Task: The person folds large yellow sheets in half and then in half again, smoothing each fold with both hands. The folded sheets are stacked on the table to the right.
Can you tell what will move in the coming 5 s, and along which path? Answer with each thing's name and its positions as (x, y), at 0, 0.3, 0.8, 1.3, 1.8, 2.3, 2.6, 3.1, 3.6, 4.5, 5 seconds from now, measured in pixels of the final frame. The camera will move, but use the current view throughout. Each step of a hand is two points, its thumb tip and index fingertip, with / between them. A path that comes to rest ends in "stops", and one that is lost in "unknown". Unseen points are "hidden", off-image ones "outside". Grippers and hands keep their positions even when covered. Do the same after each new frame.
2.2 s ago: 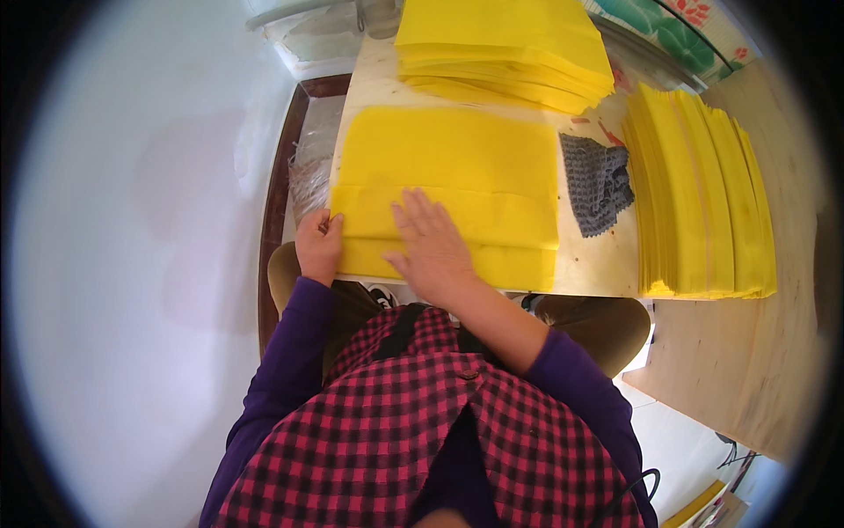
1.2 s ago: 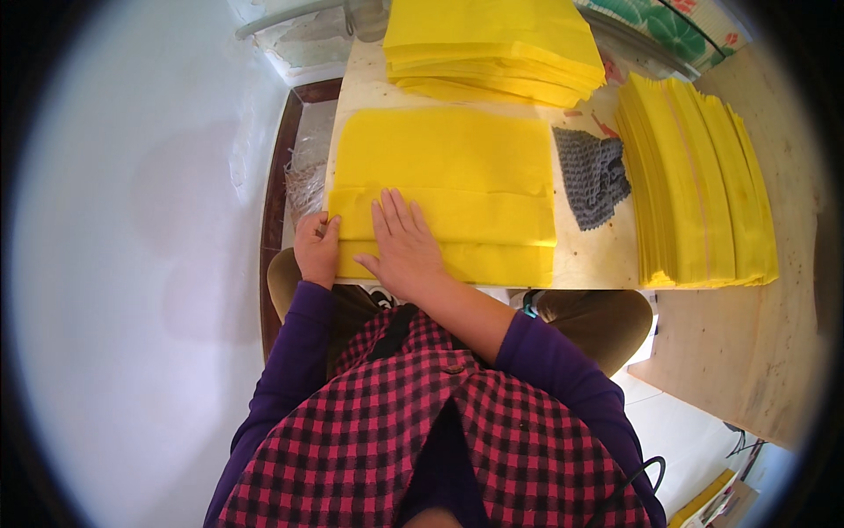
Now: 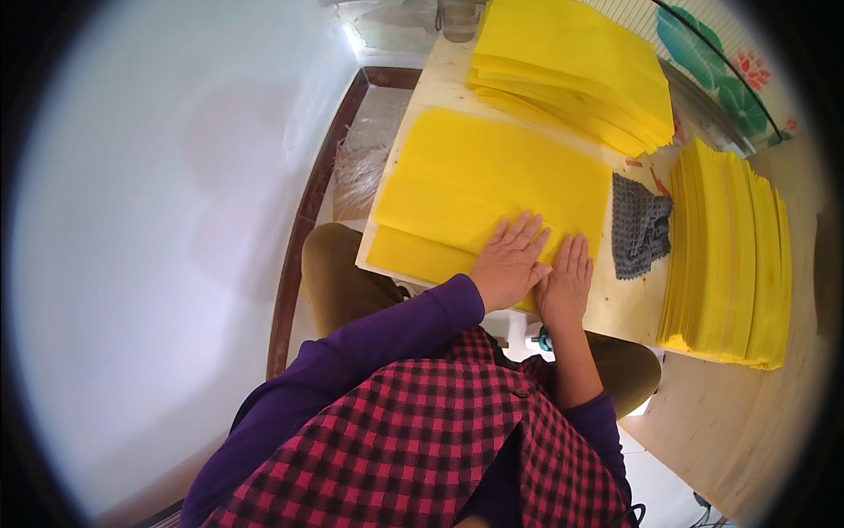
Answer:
left hand: (542, 268)/(544, 231) (459, 232)/(443, 192) (472, 245)/(467, 199) (434, 235)/(420, 194) (465, 256)/(464, 211) (377, 242)/(370, 215) (374, 237)/(388, 236) (369, 224)/(381, 223) (374, 197)/(381, 194) (397, 169)/(404, 170) (415, 140)/(412, 141)
right hand: (536, 266)/(571, 237) (537, 265)/(573, 237) (493, 263)/(519, 225) (545, 282)/(580, 250) (507, 283)/(534, 242) (572, 305)/(563, 296) (593, 293)/(575, 293) (592, 280)/(584, 287) (590, 281)/(583, 288) (602, 243)/(594, 245) (599, 201)/(599, 203)

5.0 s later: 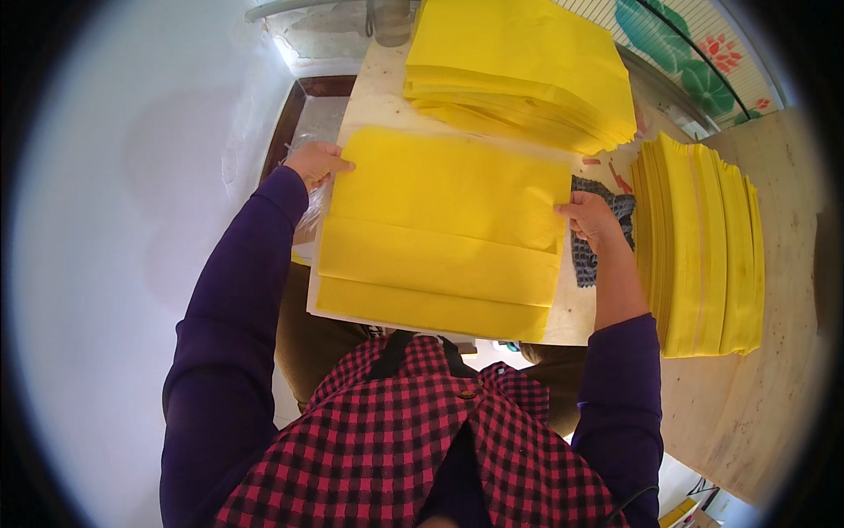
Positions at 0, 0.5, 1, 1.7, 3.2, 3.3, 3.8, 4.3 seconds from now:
folded yellow sheet: (448, 218) (449, 221) (447, 229) (442, 235) (431, 234) (442, 238) stops
left hand: (352, 163)/(349, 164) (343, 174)/(349, 168) (337, 192)/(341, 189) (334, 197)/(341, 195) (366, 183)/(376, 167) (451, 210)/(449, 179) (438, 220)/(427, 188) (436, 228)/(426, 194)
right hand: (555, 205)/(556, 207) (556, 211)/(555, 206) (552, 228)/(554, 224) (553, 231)/(553, 230) (455, 245)/(472, 200) (456, 244)/(472, 200) (464, 244)/(481, 203) (466, 244)/(484, 203)

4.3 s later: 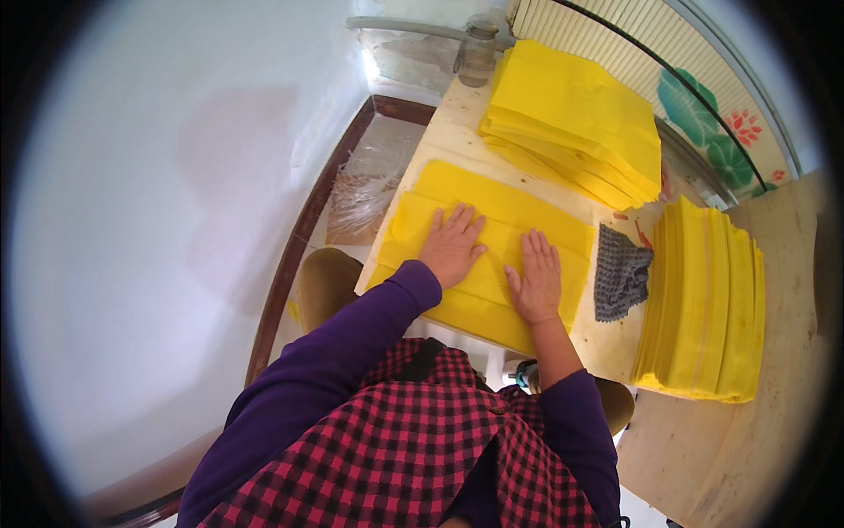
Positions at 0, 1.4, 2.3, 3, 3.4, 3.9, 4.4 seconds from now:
folded yellow sheet: (488, 260) (491, 261) (484, 262) (486, 256) (488, 263) (474, 255) (473, 250)
left hand: (482, 248)/(479, 218) (476, 254)/(474, 220) (459, 236)/(439, 200) (508, 247)/(503, 208) (437, 226)/(423, 191) (360, 225)/(345, 200) (364, 229)/(349, 200)
right hand: (506, 267)/(527, 235) (537, 269)/(568, 248) unknown

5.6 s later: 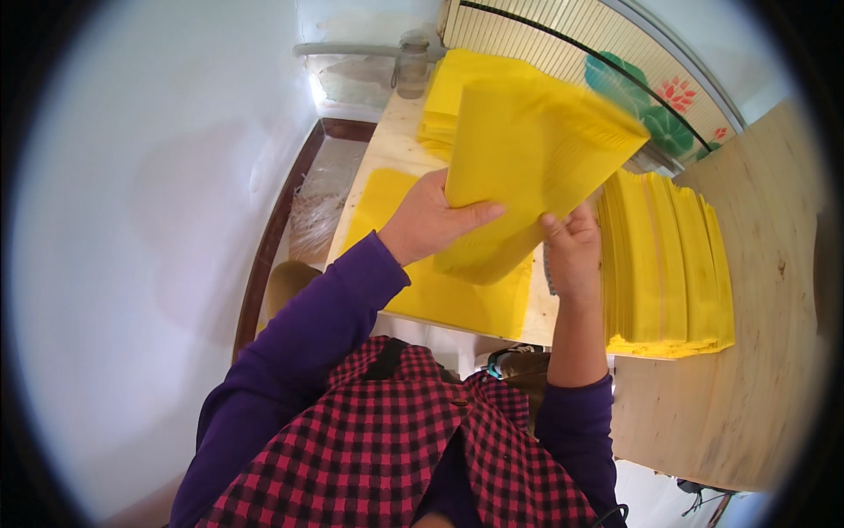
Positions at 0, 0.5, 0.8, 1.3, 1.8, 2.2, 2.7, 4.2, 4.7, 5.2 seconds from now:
folded yellow sheet: (527, 165) (496, 156) (507, 180) (614, 219) (726, 277) (736, 274) (713, 282) stops
left hand: (493, 214)/(501, 186) (481, 211)/(494, 188) (466, 163)/(479, 141) (591, 172)/(610, 169) (732, 216)/(731, 209) (738, 208)/(739, 205) (710, 215)/(709, 213) (704, 214)/(700, 209) (703, 220)/(698, 210) (704, 225)/(696, 203)
right hand: (543, 211)/(547, 191) (525, 237)/(519, 227) (550, 261)/(549, 247) (619, 357)/(618, 351) (720, 368)/(720, 362) (744, 334)/(742, 330) (729, 331)/(730, 331) (722, 338)/(727, 337) stops

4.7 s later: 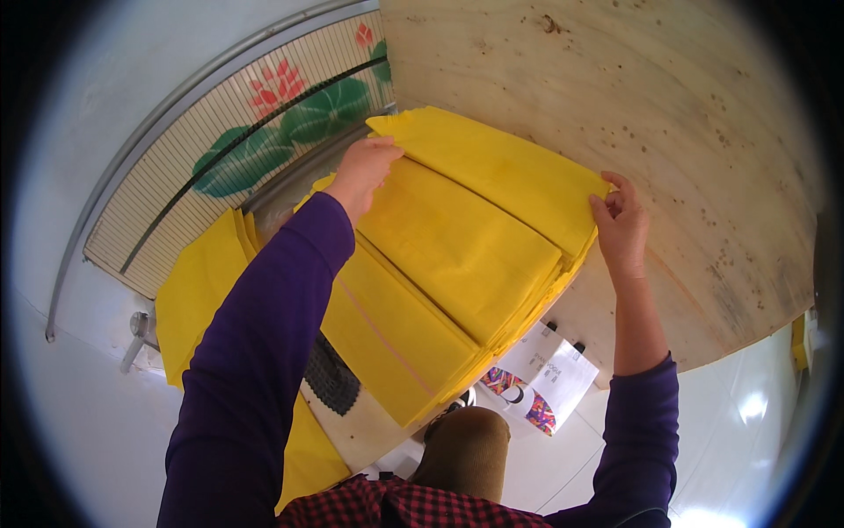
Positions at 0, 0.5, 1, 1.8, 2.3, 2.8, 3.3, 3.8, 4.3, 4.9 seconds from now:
folded yellow sheet: (498, 169) (500, 170) (484, 145) stops
thin stack of flat yellow sheets: (310, 455) (310, 455) (310, 455) (310, 455) (310, 455) (277, 429) (264, 444) (260, 459) stops
gray knitted cloth: (331, 376) (331, 376) (331, 376) (324, 351) (320, 360) (326, 355) stops
left hand: (400, 149)/(395, 142) (405, 152)/(387, 139) (243, 319)/(228, 273) (248, 487)/(234, 473) (292, 504)/(272, 487) (293, 499)/(274, 483) (294, 498)/(275, 482) (282, 501)/(266, 487) (240, 478)/(237, 472) (232, 466)/(229, 459)
right hand: (594, 199)/(603, 177) (594, 196)/(604, 179) (565, 377)/(560, 369) (349, 372)/(350, 366) (349, 391)/(348, 384) (343, 427)/(357, 410) (312, 427)/(322, 423) (345, 424)/(353, 413) (317, 424)/(313, 415) (308, 406)/(303, 394)

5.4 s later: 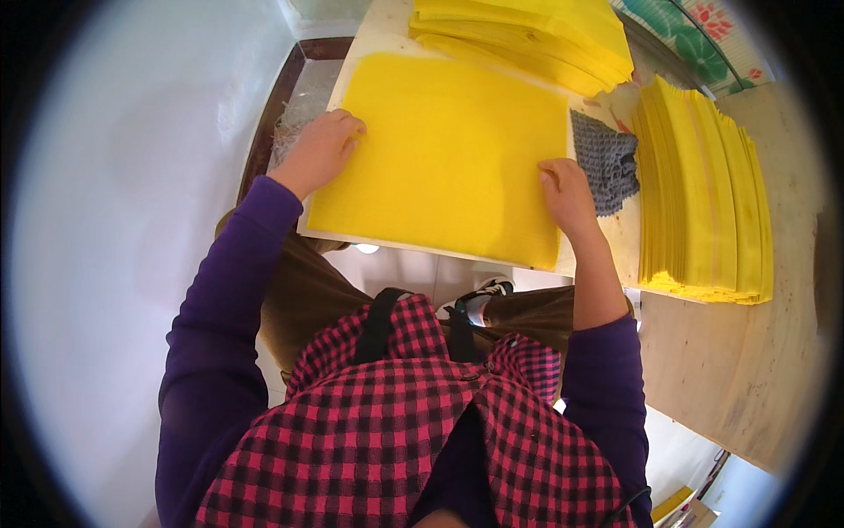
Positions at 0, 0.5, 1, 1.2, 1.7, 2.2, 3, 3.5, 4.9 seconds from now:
left hand: (348, 142)/(357, 132) (345, 139)/(352, 130) (338, 143)/(343, 138) (334, 162)/(341, 156) (336, 165)/(345, 159) (339, 182)/(352, 152) (311, 158)/(322, 137) (303, 159)/(317, 141) (330, 183)/(326, 156)
right hand: (546, 177)/(546, 167) (540, 193)/(539, 181) (534, 196)/(536, 182) (536, 209)/(538, 195) (534, 206)/(535, 193) (573, 233)/(573, 219) (568, 233)/(571, 215) (570, 233)/(572, 215) (514, 234)/(529, 208)

